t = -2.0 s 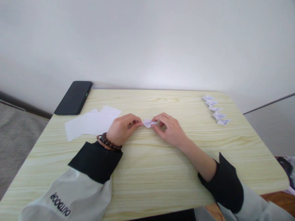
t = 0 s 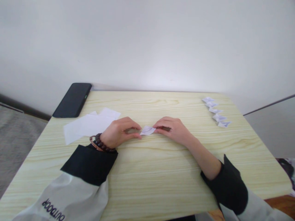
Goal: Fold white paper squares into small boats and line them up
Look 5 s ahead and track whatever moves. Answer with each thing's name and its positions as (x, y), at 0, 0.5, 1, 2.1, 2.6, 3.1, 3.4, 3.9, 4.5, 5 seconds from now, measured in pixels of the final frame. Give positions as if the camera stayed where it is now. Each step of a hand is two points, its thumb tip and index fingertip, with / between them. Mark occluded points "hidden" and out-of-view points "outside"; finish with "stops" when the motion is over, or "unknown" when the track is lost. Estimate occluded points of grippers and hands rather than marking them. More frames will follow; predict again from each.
small white paper boat: (147, 131) (148, 130) (147, 130) (148, 130) (149, 128) (176, 127) (207, 131) (225, 131) stops
loose pile of white paper squares: (92, 125) (92, 125) (92, 125) (92, 125) (92, 125) (92, 125) (92, 125) (92, 125) (82, 126) (112, 122)
left hand: (143, 137)/(141, 131) (142, 131)/(143, 131) (143, 133)/(141, 130) (144, 133)/(141, 130) (145, 133)/(143, 128) (146, 129)/(146, 129) (150, 131)/(151, 130) (149, 131)/(150, 129) (127, 128)/(129, 118) (114, 128)/(116, 117)
right hand: (155, 132)/(153, 130) (154, 131)/(154, 131) (154, 130)/(154, 130) (155, 131)/(160, 134) (156, 126)/(159, 130) (184, 124)/(186, 131) (215, 129)/(218, 136) (235, 128)/(237, 136) (183, 125)/(188, 133) (136, 125)/(139, 128)

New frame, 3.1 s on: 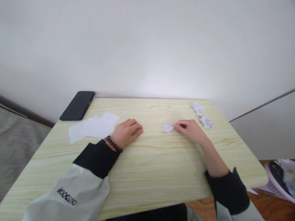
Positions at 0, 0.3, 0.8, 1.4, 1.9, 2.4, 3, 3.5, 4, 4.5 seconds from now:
small white paper boat: (168, 128) (195, 132) (211, 131) stops
loose pile of white paper squares: (94, 127) (94, 127) (94, 127) (87, 126) (112, 124) (116, 122) (119, 117) stops
left hand: (142, 130)/(142, 130) (145, 132)/(146, 131) (144, 131)/(146, 130) (125, 130)/(127, 121) (113, 130)/(116, 120) (117, 128)/(115, 112) (114, 120)/(108, 105) (115, 117)/(108, 103) (113, 121)/(106, 105) (111, 116)/(107, 111)
right hand: (174, 126)/(177, 131) (201, 129)/(204, 136) (217, 129)/(221, 135) (173, 126)/(178, 133) (133, 126)/(136, 130) (136, 127)/(134, 118) (137, 125)/(136, 116) (141, 120)/(140, 111) (139, 124)/(137, 116) (137, 125)/(136, 118)

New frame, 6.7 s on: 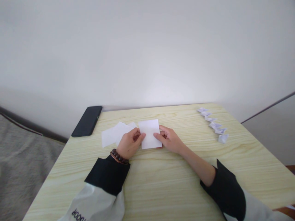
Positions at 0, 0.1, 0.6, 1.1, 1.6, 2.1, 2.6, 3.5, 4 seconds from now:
loose pile of white paper squares: (118, 133) (118, 133) (118, 133) (118, 133) (109, 134) (100, 139) (100, 139) (106, 140) (106, 140)
left hand: (147, 134)/(144, 136) (148, 134)/(146, 133) (146, 134)/(144, 134) (138, 131)/(136, 127) (133, 133)/(132, 125) (132, 134)/(124, 125) (132, 133)/(125, 125) (149, 134)/(147, 134) (148, 132)/(147, 135)
right hand: (154, 135)/(152, 133) (154, 134)/(152, 133) (156, 131)/(153, 130) (157, 132)/(154, 130) (157, 132)/(155, 131) (157, 132)/(155, 131) (156, 132)/(155, 132) (160, 133)/(153, 134) (157, 132)/(155, 133)

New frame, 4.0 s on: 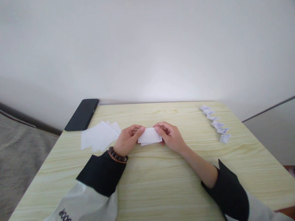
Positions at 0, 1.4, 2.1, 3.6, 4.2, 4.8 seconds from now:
white paper square: (150, 136) (150, 136) (150, 139) (145, 136) (154, 141) (153, 143)
left hand: (147, 129)/(145, 132) (149, 130)/(145, 131) (149, 131)/(149, 134) (145, 130)/(144, 133) (148, 135)/(148, 137) (150, 136)/(151, 139)
right hand: (156, 129)/(154, 130) (156, 129)/(154, 131) (155, 132)/(153, 133) (160, 130)/(161, 133) (156, 135)/(156, 138) (154, 138)/(154, 140)

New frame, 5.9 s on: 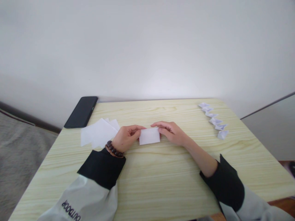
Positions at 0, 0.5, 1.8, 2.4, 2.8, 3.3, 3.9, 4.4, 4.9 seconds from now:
left hand: (142, 131)/(146, 131) (146, 131)/(146, 131) (146, 134)/(149, 130) (146, 136)/(149, 130) (145, 135)/(151, 129) (145, 135)/(151, 130) (149, 133)/(149, 130) (150, 132)/(149, 133) (150, 133)/(149, 137)
right hand: (158, 130)/(151, 129) (155, 128)/(152, 130) (153, 129)/(155, 126) (157, 132)/(151, 132) (158, 132)/(151, 132) (160, 133)/(151, 134) (162, 132)/(157, 134) (156, 133)/(155, 134) (157, 135)/(153, 137)

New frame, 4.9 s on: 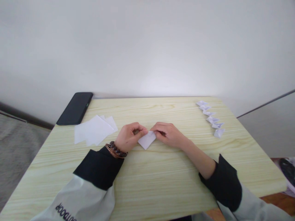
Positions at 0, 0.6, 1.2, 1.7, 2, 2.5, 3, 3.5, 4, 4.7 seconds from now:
white paper square: (147, 139) (148, 138) (151, 138) (149, 125) (148, 124) (147, 126) (148, 126) (147, 124) stops
left hand: (148, 131)/(146, 135) (148, 129)/(146, 134) (148, 132)/(148, 131) (145, 125)/(142, 119) (147, 128)/(146, 124) (147, 127)/(146, 128) (148, 131)/(146, 129) (150, 131)/(147, 131) (148, 129)/(144, 128) (146, 129)/(146, 127)
right hand: (155, 133)/(151, 135) (154, 131)/(154, 135) (155, 128)/(154, 124) (152, 133)/(148, 131) (154, 130)/(150, 128) (154, 133)/(149, 133) (154, 134)/(149, 135) (152, 132)/(152, 130) (153, 134)/(151, 134) (156, 134)/(148, 129)

